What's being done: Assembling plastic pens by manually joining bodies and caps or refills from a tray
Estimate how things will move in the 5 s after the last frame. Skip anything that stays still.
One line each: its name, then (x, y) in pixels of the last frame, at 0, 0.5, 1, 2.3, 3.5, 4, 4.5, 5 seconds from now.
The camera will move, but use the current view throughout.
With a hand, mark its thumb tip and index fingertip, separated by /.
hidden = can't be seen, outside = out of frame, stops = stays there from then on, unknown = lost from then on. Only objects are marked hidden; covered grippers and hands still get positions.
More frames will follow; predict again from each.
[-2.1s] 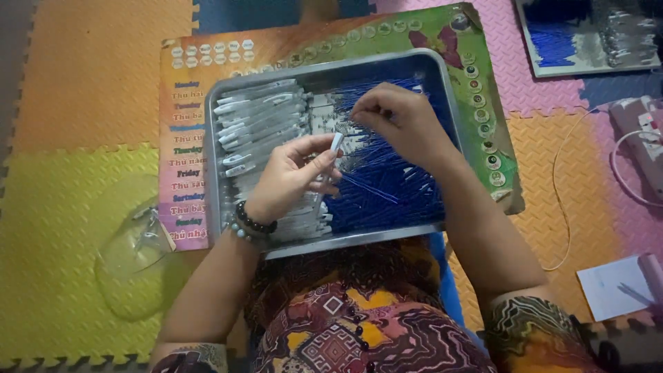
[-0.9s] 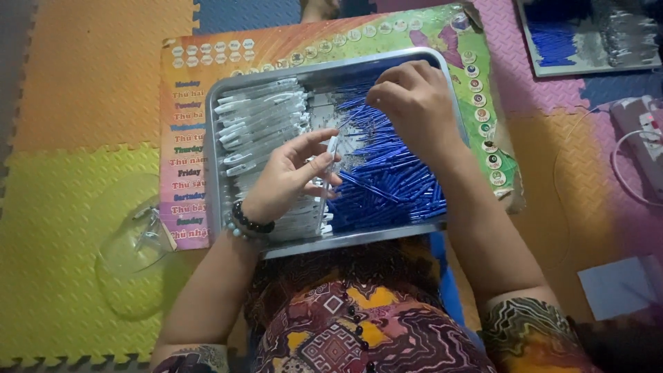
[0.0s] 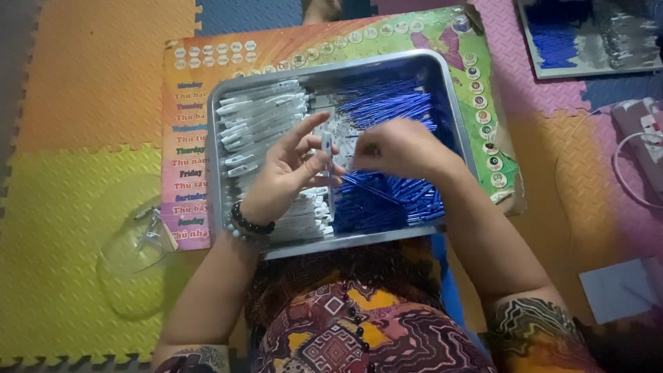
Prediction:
clear pen barrel with white clip: (328, 168) (330, 171) (337, 179) (339, 183) (341, 183) (339, 186) stops
blue pen plunger: hidden hidden (353, 114) (348, 135) (346, 139) hidden hidden hidden
left hand: (325, 152)/(326, 112) (325, 153)/(334, 136) (340, 161)/(345, 148) (341, 165)/(350, 152) (341, 167)/(349, 152) (339, 166)/(348, 153) (338, 165)/(350, 153) (344, 168)/(354, 157)
right hand: (355, 162)/(362, 157) (353, 173)/(351, 164) (360, 113)/(359, 87) (351, 122)/(349, 118) (352, 129)/(349, 130) (345, 142)/(345, 142) stops

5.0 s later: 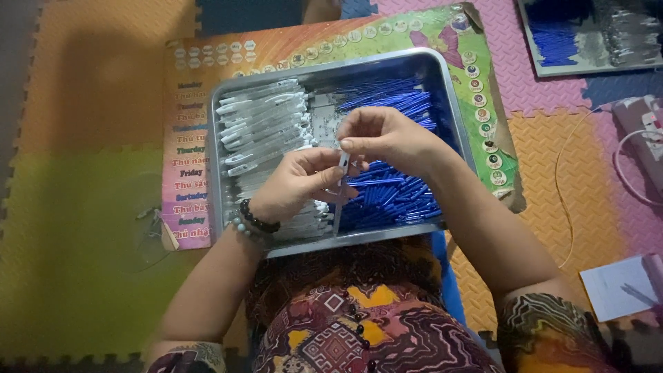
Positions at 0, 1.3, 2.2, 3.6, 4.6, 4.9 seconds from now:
clear pen barrel with white clip: hidden hidden hidden (337, 175) (332, 160) (330, 160)
left hand: (343, 168)/(353, 158) (205, 145)/(202, 123) (204, 141)/(213, 136) (350, 155)/(347, 132) (337, 140)/(339, 119) (332, 139)/(334, 117)
right hand: (340, 146)/(341, 142) (360, 110)/(349, 108) (344, 158)/(349, 154) (352, 121)/(353, 112) (374, 180)/(375, 173) (376, 178)/(377, 175)

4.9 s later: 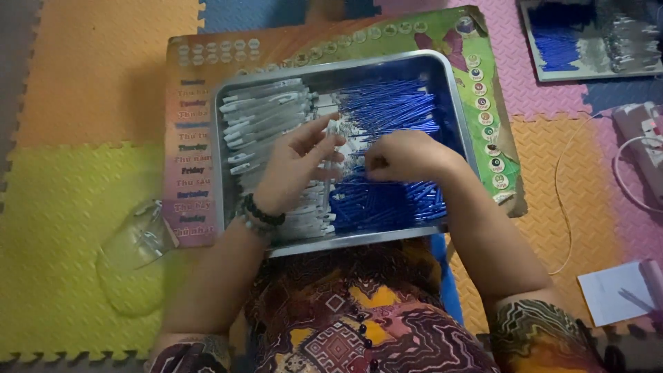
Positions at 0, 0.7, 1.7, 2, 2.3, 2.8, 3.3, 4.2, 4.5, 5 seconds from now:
clear pen barrel with white clip: (330, 157) (333, 165) (342, 176) (342, 180) (342, 185) (347, 185) stops
blue pen plunger: hidden hidden hidden (393, 125) (375, 126) (367, 123) (363, 134) hidden hidden hidden
left hand: (333, 137)/(336, 114) (342, 153)/(345, 124) (349, 154)/(351, 122) (350, 160)/(354, 138) (352, 164)/(355, 142) (355, 170)/(357, 148) (360, 169)/(360, 147) (351, 155)/(356, 144) (348, 153)/(357, 144) (346, 153)/(356, 149)
right hand: (376, 176)/(376, 174) (374, 100)/(372, 102) (401, 163)/(400, 153) (382, 136)/(379, 131) (370, 137)/(367, 127) (368, 136)/(360, 112) (366, 119)/(364, 115) (361, 131)/(358, 131) (356, 136)/(357, 138) (356, 138)/(352, 139)

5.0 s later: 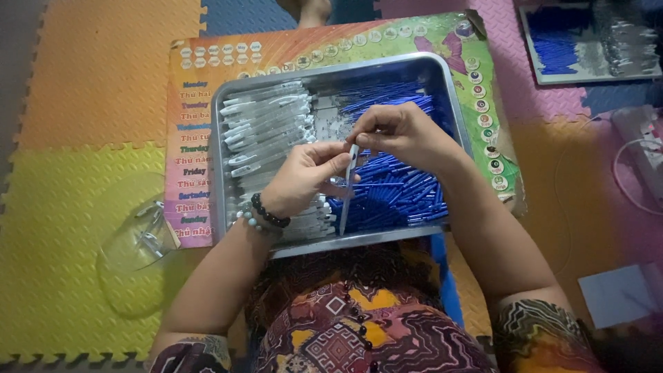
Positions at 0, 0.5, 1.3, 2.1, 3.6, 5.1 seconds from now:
clear pen barrel with white clip: (348, 188) (344, 184) (122, 198) hidden hidden hidden
clear pen barrel with white clip: hidden hidden hidden hidden (339, 173) (333, 159)
left hand: (346, 154)/(357, 150) (344, 150)/(354, 147) (123, 206)/(120, 191) (288, 190)/(291, 181) (347, 157)/(350, 139) (337, 147)/(336, 113)
right hand: (357, 140)/(353, 140) (355, 132)/(352, 137) (363, 168)/(363, 164) (362, 168)/(366, 165) (360, 114)/(362, 111) (374, 138)/(371, 133)

